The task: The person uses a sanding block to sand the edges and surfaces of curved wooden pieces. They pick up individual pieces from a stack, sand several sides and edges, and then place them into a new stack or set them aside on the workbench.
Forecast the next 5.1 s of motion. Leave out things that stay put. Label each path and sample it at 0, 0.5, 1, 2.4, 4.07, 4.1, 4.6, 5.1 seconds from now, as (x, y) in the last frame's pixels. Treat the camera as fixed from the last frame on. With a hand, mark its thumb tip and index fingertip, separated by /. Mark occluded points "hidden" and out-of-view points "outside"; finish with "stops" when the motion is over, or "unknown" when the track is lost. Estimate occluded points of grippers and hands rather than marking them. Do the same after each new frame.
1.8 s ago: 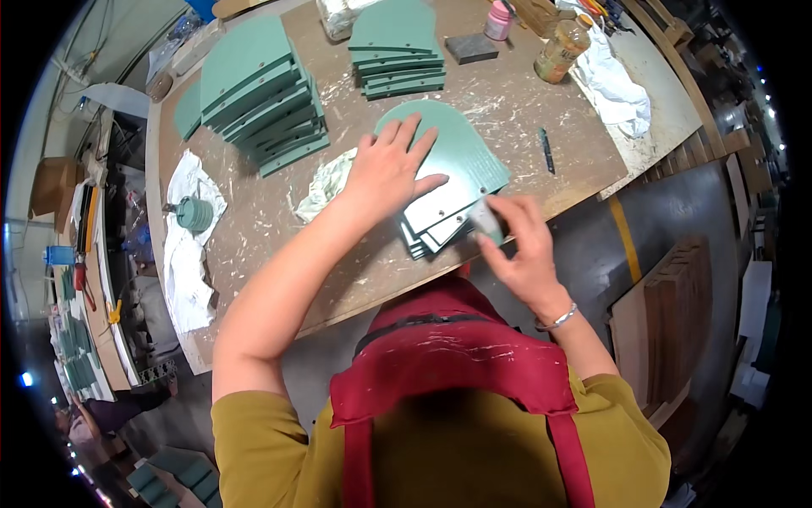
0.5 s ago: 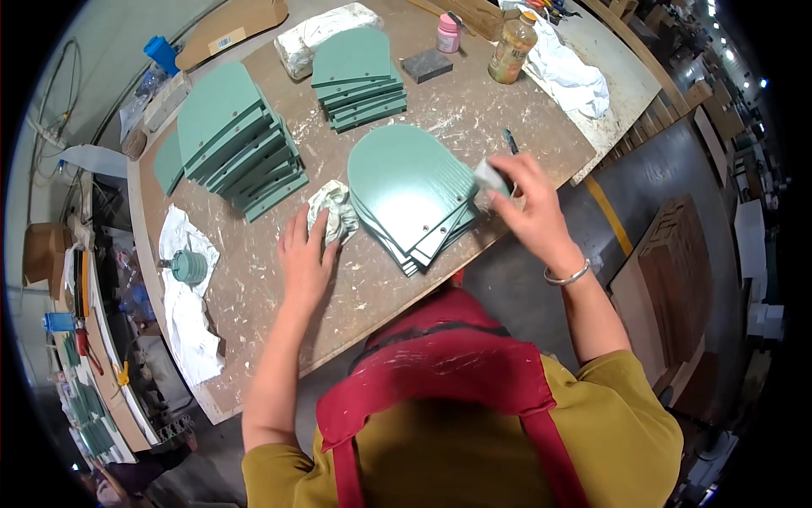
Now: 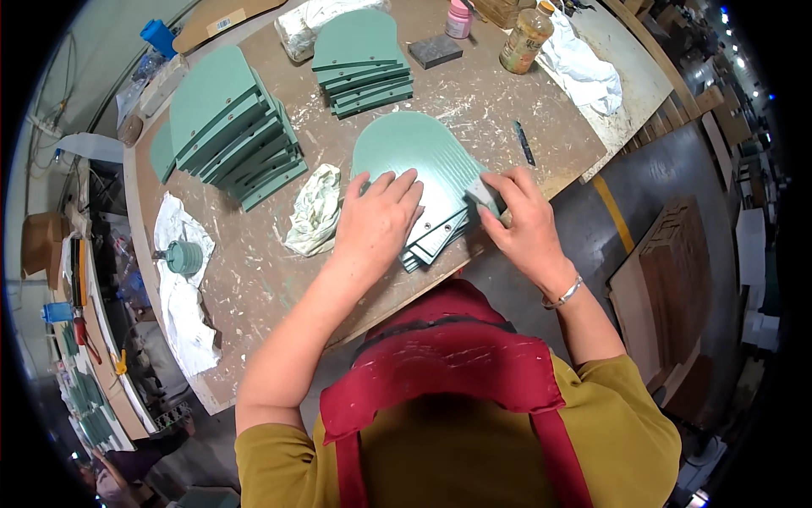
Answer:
small grey-green sanding block: (482, 198) (478, 211) (478, 203) (420, 175) (477, 143) (488, 135) (447, 137) (503, 98)
crumpled stained white rag: (313, 211) (313, 211) (313, 211) (336, 157) (328, 208) (331, 209) (319, 219) (319, 219)
green arched wooden panel: (414, 174) (414, 174) (414, 174) (414, 174) (414, 174) (414, 174) (375, 180) (410, 174)
left hand: (415, 210)/(417, 186) (416, 212)/(419, 186) (414, 212)/(417, 186) (340, 164)/(328, 148) (320, 206)/(305, 183) (321, 216)/(302, 187) (320, 219)/(309, 210) (461, 220)/(468, 204)
right hand: (485, 214)/(488, 181) (484, 227)/(479, 197) (482, 217)/(481, 184) (421, 190)/(414, 161) (477, 157)/(458, 136) (501, 140)/(481, 122) (459, 141)/(437, 134) (521, 96)/(503, 88)

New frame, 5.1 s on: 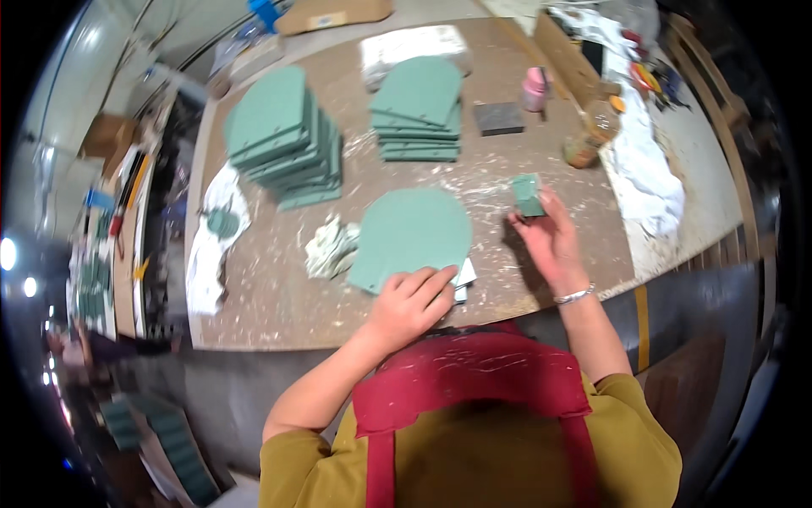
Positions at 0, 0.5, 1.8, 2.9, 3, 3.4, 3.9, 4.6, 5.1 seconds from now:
small grey-green sanding block: (528, 196) (394, 201) (364, 218) (375, 206) (379, 201) (419, 172) (490, 184) (471, 199) (482, 212)
left hand: (437, 300)/(446, 290) (468, 287)/(456, 241) (474, 274)/(464, 232) (465, 278)/(460, 238) (464, 279)/(457, 238) (465, 280)/(457, 238) (456, 280)/(452, 238) (442, 281)/(446, 239) (425, 260)/(432, 222)
right hand: (545, 199)/(533, 185) (399, 210)/(387, 191) (374, 222)/(359, 211) (389, 211)/(381, 198) (388, 211)/(384, 198) (421, 179)/(424, 166) (489, 193)/(492, 175) (481, 211)/(469, 185) (489, 235)/(483, 206)

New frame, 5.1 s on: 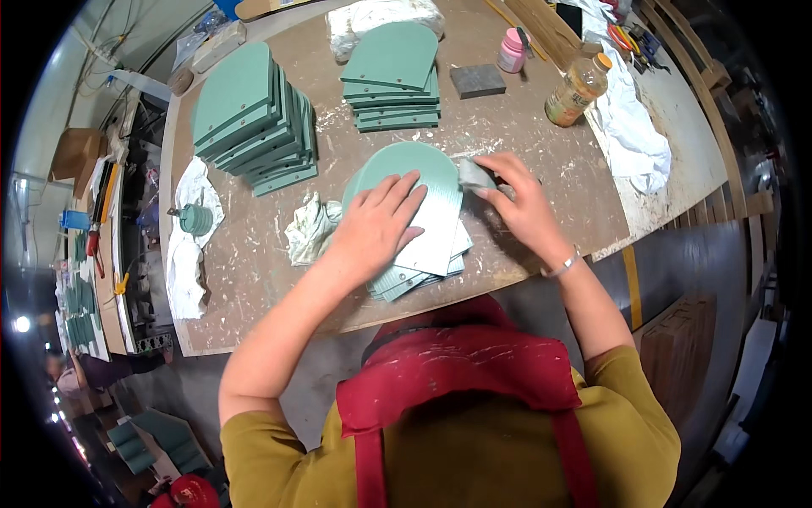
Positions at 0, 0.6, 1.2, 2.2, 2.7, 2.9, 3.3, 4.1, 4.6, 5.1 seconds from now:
small grey-green sanding block: (475, 175) (469, 266) (473, 291) (500, 259) (483, 231) (444, 207) (429, 210) (394, 247) (385, 255) (382, 262)
crumpled stained white rag: (312, 229) (312, 229) (312, 229) (312, 229) (317, 235) (319, 223) (343, 212) (364, 143) (396, 145) (427, 137)
green arched wooden panel: (409, 208) (409, 206) (412, 209) (429, 219) (418, 217) (418, 217) (418, 217) (428, 214) stops
left hand: (416, 231)/(421, 189) (421, 227)/(424, 185) (408, 220)/(424, 179) (433, 227)/(437, 179) (313, 235)/(306, 211) (321, 223)/(312, 209) (372, 239)/(375, 219) (375, 160)/(369, 141) (401, 166)/(399, 149) (430, 154)/(427, 136)
right hand: (483, 199)/(475, 169) (475, 284)/(475, 256) (467, 309)/(481, 282) (500, 271)/(511, 251) (488, 240)/(492, 214) (456, 217)/(455, 194) (438, 214)/(437, 195) (398, 256)/(392, 234) (387, 265)/(383, 243) (379, 274)/(376, 251)

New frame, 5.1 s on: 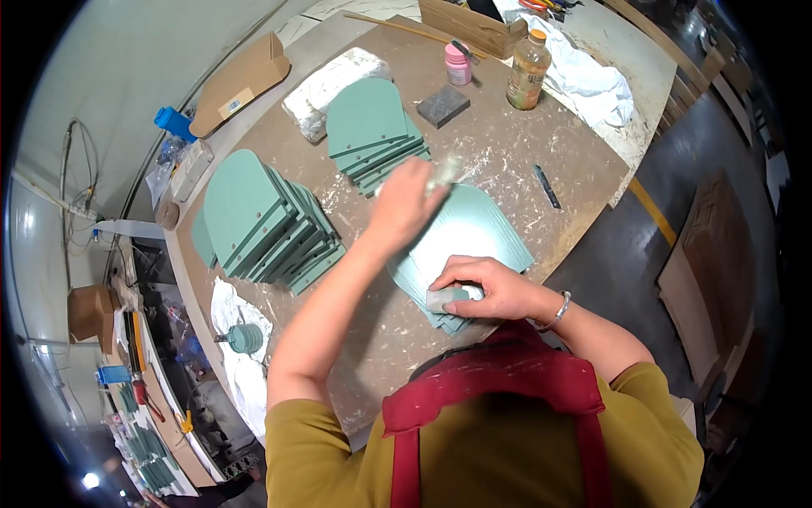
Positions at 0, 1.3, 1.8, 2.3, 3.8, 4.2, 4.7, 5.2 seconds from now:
small grey-green sanding block: (447, 300) (440, 301) (435, 297) (475, 271) (400, 207) (446, 163) (515, 146) (518, 136)
crumpled stained white rag: (434, 175) (498, 179) (504, 183) (439, 154) (449, 315) (367, 320) stops
green arched wooden panel: (462, 244) (463, 252) (458, 255) (465, 253) (456, 256) (459, 250) (442, 245) (382, 142)
left hand: (440, 189)/(430, 174) (514, 202)/(500, 184) (524, 207)/(513, 191) (448, 151)/(437, 150) (484, 334)/(491, 314) (454, 302)/(417, 271) (432, 277)/(413, 240) (336, 172)/(354, 166)
right hand: (449, 311)/(436, 293) (445, 312)/(432, 291) (438, 314)/(428, 292) (480, 286)/(463, 259) (409, 202)/(398, 204) (457, 156)/(439, 157) (528, 138)/(509, 137) (533, 127)/(513, 124)

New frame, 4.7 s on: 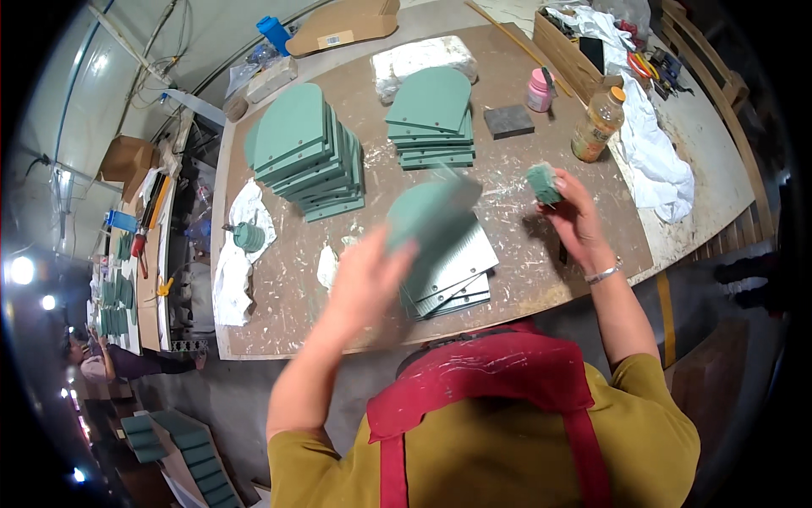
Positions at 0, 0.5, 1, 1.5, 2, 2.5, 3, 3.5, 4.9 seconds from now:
small grey-green sanding block: (544, 184) (553, 177) (527, 192) (466, 218) (500, 230) (407, 235) (380, 282) (384, 228) (419, 187)
green arched wooden panel: (429, 235) (431, 127) (423, 102) stops
green arched wooden panel: (454, 257) (454, 257) (454, 257) (435, 242) (438, 247) (434, 250) (439, 251) stops
left hand: (408, 257)/(409, 219) (379, 135)/(399, 138) (392, 127)/(399, 137) (395, 240)/(390, 233) (407, 240)/(406, 234) (500, 275)/(484, 234) (511, 277)/(490, 244) (503, 268)/(486, 225) (483, 276)/(473, 233)
right hand: (560, 182)/(544, 174) (570, 175)/(555, 165) (541, 189)/(526, 184) (478, 216)/(463, 206) (512, 225)/(499, 226) (418, 236)/(407, 226) (394, 282)/(390, 282) (396, 230)/(381, 227) (423, 193)/(423, 182)

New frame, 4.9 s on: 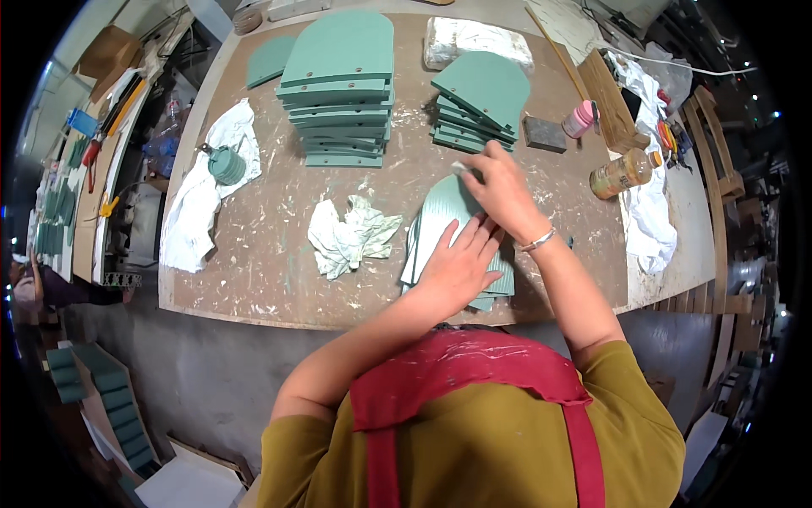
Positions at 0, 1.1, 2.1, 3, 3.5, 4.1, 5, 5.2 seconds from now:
small grey-green sanding block: (463, 169) (483, 164) (489, 172) (525, 206) (535, 210) (529, 215) (510, 272) (518, 310)
left hand: (497, 277)/(498, 232) (501, 277)/(501, 232) (500, 278)/(500, 232) (492, 276)/(494, 231) (482, 261)/(485, 213) (467, 253)/(473, 206) (470, 250)/(474, 204) (476, 244)/(481, 200)
right hand: (466, 177)/(467, 165) (483, 169)/(482, 156) (487, 178)/(491, 163) (524, 208)/(530, 198) (535, 221)/(538, 203) (534, 230)/(532, 201) (515, 287)/(514, 259) (520, 325)/(522, 300)

